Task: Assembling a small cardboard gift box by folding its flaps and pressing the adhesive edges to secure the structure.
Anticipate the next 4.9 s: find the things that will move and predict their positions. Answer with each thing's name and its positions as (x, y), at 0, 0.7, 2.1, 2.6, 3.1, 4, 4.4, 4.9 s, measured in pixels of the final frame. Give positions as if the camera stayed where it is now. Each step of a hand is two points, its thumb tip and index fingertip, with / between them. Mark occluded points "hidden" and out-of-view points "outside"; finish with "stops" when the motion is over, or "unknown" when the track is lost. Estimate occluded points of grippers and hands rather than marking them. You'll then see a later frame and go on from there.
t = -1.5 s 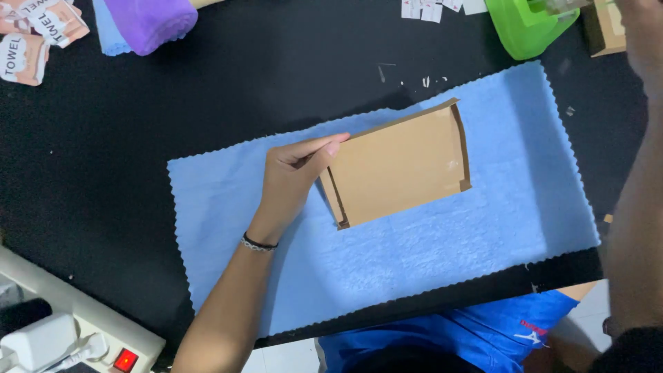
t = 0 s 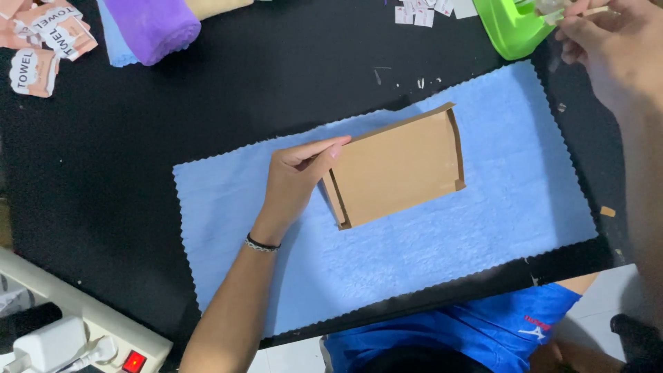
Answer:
right hand: (566, 17)/(561, 19) (562, 17)/(553, 16) (574, 33)/(550, 10) unknown

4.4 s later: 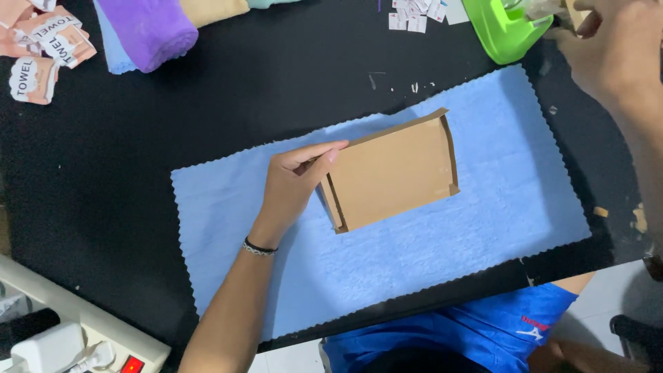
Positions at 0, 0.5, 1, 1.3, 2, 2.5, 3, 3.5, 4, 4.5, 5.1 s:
brown cardboard box: (391, 172) (391, 171) (390, 172) (391, 171) (392, 170) (398, 153) (413, 151) (410, 150) (408, 149) stops
left hand: (334, 153)/(347, 145) (335, 154)/(348, 145) (335, 154)/(347, 145) (335, 153)/(348, 145) (335, 152)/(347, 144) (341, 157)/(351, 141) (360, 177)/(373, 154) (361, 180)/(360, 142) (362, 180)/(373, 160) (345, 179)/(382, 171) (360, 177)/(370, 155)
right hand: (554, 29)/(576, 18) (576, 23)/(573, 30) (560, 35)/(551, 42) (560, 30)/(546, 32) (539, 38)/(536, 49) (557, 42)/(554, 48) (395, 184)/(383, 173) (385, 177)/(389, 157) (381, 178)/(400, 168) (382, 174)/(401, 173) (378, 174)/(399, 176)

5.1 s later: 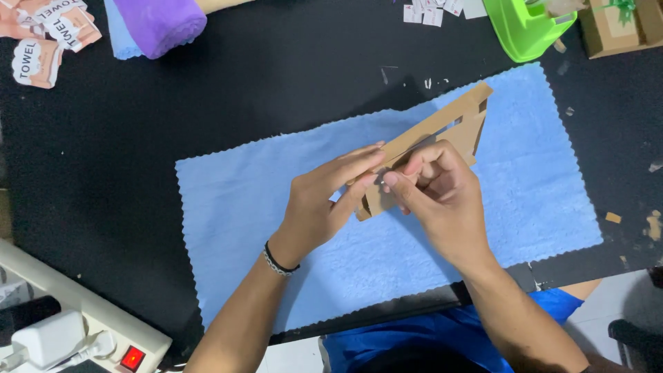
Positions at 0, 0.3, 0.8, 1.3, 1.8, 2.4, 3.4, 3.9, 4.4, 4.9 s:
brown cardboard box: (418, 151) (420, 151) (418, 158) (414, 165) (414, 163) (415, 161) (412, 161) (411, 167) (409, 173) (412, 176)
piece of clear tape: (380, 180) (381, 178) (375, 174) (370, 164) (375, 167) (377, 169) (376, 168) (366, 169) (371, 167) (376, 165)
left hand: (370, 178)/(382, 156) (373, 179)/(382, 160) (369, 171)/(378, 147) (357, 163)/(368, 145) (356, 177)/(374, 145) (363, 178)/(381, 153) (347, 175)/(374, 146) (339, 176)/(367, 140) (351, 168)/(371, 144) (357, 175)/(377, 150)
right hand: (390, 176)/(411, 180) (387, 173)/(411, 182) (375, 182)/(394, 188) (391, 170)/(386, 157) (397, 166)/(395, 161) (384, 170)/(384, 172) (409, 155)/(416, 140) (403, 161)/(404, 142) (397, 170)/(400, 146) (408, 155)/(409, 152)

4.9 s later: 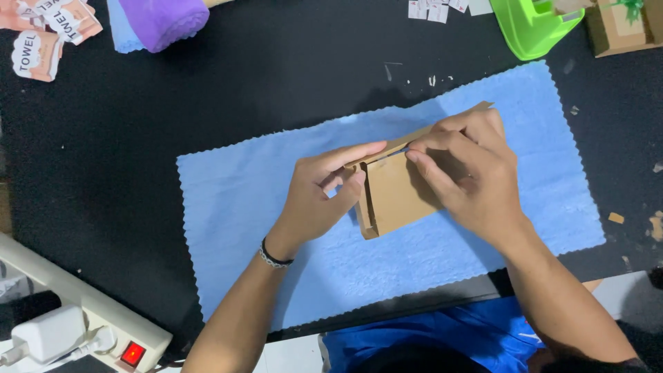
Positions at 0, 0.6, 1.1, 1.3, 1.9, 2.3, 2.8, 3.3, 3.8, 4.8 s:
left hand: (361, 172)/(381, 146) (362, 165)/(382, 150) (359, 163)/(380, 146) (361, 163)/(382, 147) (369, 171)/(384, 150) (362, 166)/(377, 148) (351, 158)/(368, 143) (351, 158)/(367, 141) (341, 151)/(357, 139) (344, 150)/(363, 139)
right hand: (412, 151)/(414, 148) (415, 151)/(416, 149) (417, 150)/(416, 148) (418, 147)/(418, 149) (413, 149)/(416, 151) (423, 142)/(433, 124) (471, 128)/(475, 109) (471, 130)/(482, 115) (488, 121)/(482, 116) (475, 138)/(471, 127)

